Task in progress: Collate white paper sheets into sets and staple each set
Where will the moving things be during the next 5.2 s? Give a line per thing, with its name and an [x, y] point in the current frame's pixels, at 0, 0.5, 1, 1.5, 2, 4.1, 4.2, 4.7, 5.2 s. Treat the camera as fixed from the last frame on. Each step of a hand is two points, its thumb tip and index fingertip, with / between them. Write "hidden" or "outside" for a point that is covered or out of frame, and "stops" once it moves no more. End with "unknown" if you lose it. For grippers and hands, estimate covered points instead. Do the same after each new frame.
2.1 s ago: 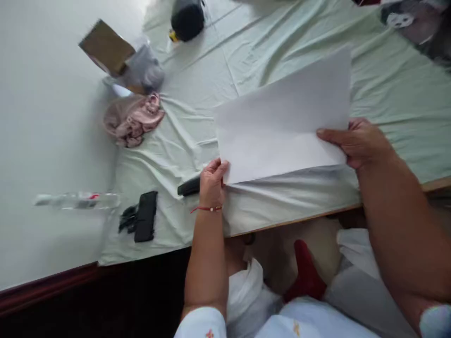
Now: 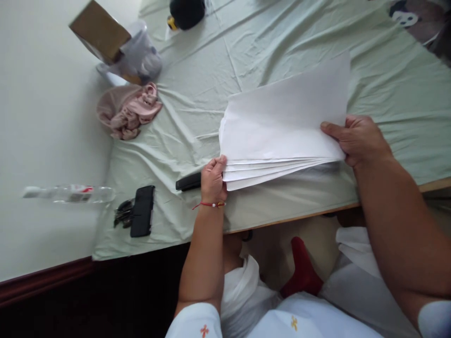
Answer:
stack of white paper sheets: [286, 124] [287, 120] [291, 113] [275, 109] [276, 121] [280, 126] [280, 124] [274, 117] [282, 150]
left hand: [230, 152]/[223, 164] [232, 153]/[228, 162] [229, 154]/[226, 161] [213, 150]/[214, 160] [227, 163]/[215, 155] [229, 158]/[225, 156] [227, 158]/[224, 154] [221, 157]/[217, 150] [233, 168]/[225, 164]
right hand: [319, 126]/[318, 122] [321, 124]/[322, 122] [321, 122]/[325, 119] [317, 130]/[324, 118] [326, 127]/[326, 127] [301, 147]/[306, 133] [301, 146]/[306, 134] [304, 141]/[311, 134] [304, 153]/[312, 141]

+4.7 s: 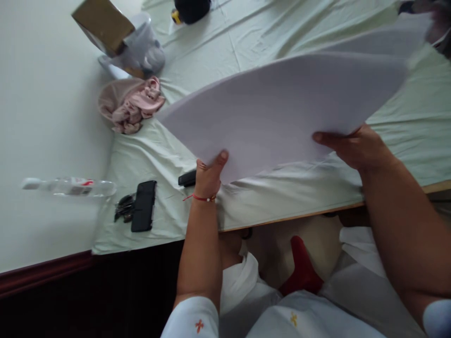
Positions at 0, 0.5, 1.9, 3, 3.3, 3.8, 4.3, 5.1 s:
stack of white paper sheets: [282, 113] [287, 148] [278, 129] [295, 127] [291, 120] [283, 115] [289, 111] [288, 116]
left hand: [227, 152]/[221, 146] [237, 164]/[229, 160] [225, 155]/[217, 145] [241, 159]/[231, 155] [243, 154]/[233, 147] [232, 147]/[231, 145] [238, 151]/[238, 158] [241, 160]/[235, 153]
right hand: [311, 138]/[318, 131] [310, 150]/[318, 139] [311, 138]/[321, 126] [313, 143]/[323, 126] [312, 145]/[316, 129] [314, 135]/[319, 136] [314, 131]/[320, 128] [324, 125]/[330, 128]

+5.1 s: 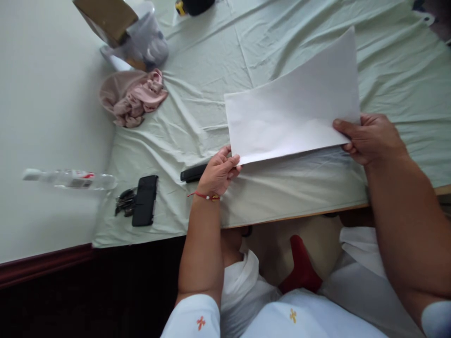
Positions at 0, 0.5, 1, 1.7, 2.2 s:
stack of white paper sheets: [296, 113] [287, 118] [288, 114] [266, 124] [263, 130]
left hand: [246, 156]/[239, 149] [226, 145]/[215, 131] [226, 146]/[211, 141] [173, 159]/[175, 158] [190, 159]/[192, 164]
right hand: [332, 124]/[338, 126] [331, 128]/[337, 130] [328, 125]/[331, 127] [302, 131]/[306, 137] [295, 134]/[298, 141]

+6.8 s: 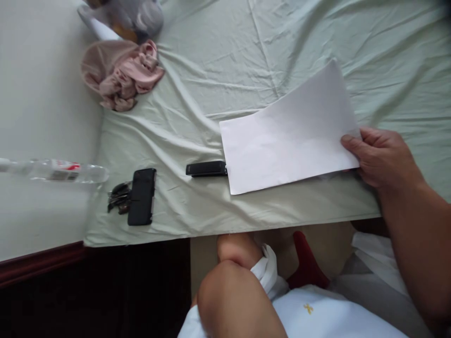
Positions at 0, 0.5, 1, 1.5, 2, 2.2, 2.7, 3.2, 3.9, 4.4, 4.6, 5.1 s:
stack of white paper sheets: [290, 139] [295, 138] [333, 100] [345, 98] [342, 104] [345, 100] [376, 75] [396, 57] [345, 58] [341, 115] [349, 94] [347, 92]
right hand: [340, 142]/[336, 134] [347, 136]/[343, 132] [390, 104]/[394, 109] [401, 109]/[403, 102] [389, 114]/[401, 111] [394, 102]/[402, 105] [407, 99]/[420, 103] [432, 85]/[438, 85] [412, 118]/[419, 87] [381, 130]/[396, 104] [395, 123]/[415, 103] [389, 134]/[401, 110]

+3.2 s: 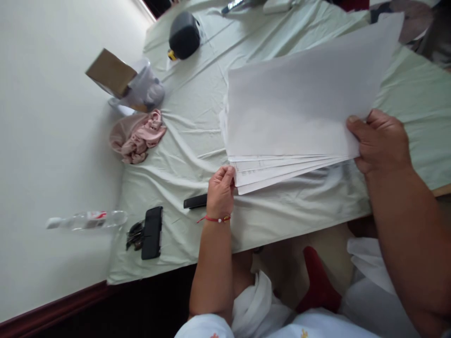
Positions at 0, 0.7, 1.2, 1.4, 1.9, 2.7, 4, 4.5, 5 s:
stack of white paper sheets: [303, 108] [265, 119] [283, 147] [280, 135] [281, 133] [293, 150] [282, 151] [287, 148] [287, 154]
left hand: [239, 165]/[234, 172] [221, 167]/[216, 164] [228, 173]/[217, 163] [223, 173]/[213, 165] [233, 178]/[222, 165] [242, 188]/[233, 176] [240, 189]/[229, 183] [242, 185]/[233, 180] [239, 180]/[233, 176]
right hand: [340, 117]/[347, 115] [323, 146]/[325, 123] [317, 153]/[323, 132] [321, 148]/[331, 132] [320, 156]/[325, 137] [339, 140]/[331, 134] [312, 169]/[319, 155] [311, 164]/[313, 150] [308, 168]/[310, 153]

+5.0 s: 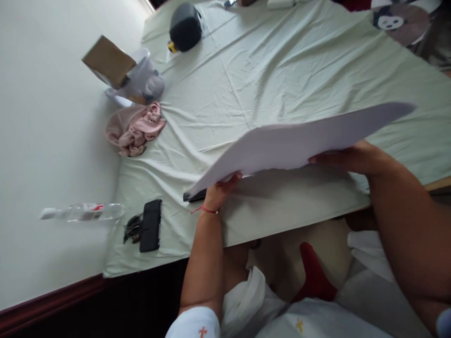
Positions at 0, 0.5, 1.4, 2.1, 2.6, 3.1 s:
stack of white paper sheets: [289, 147] [278, 135] [263, 159] [257, 163] [256, 156] [256, 155]
left hand: [241, 173]/[234, 169] [225, 159]/[226, 158] [191, 165]/[187, 163] [178, 170]/[177, 168] [193, 170]/[191, 173] [204, 173]/[203, 172]
right hand: [309, 161]/[311, 147] [312, 144]/[312, 144] [289, 162]/[297, 165] [287, 164]/[289, 167] [282, 163]/[285, 165] [278, 163]/[286, 166]

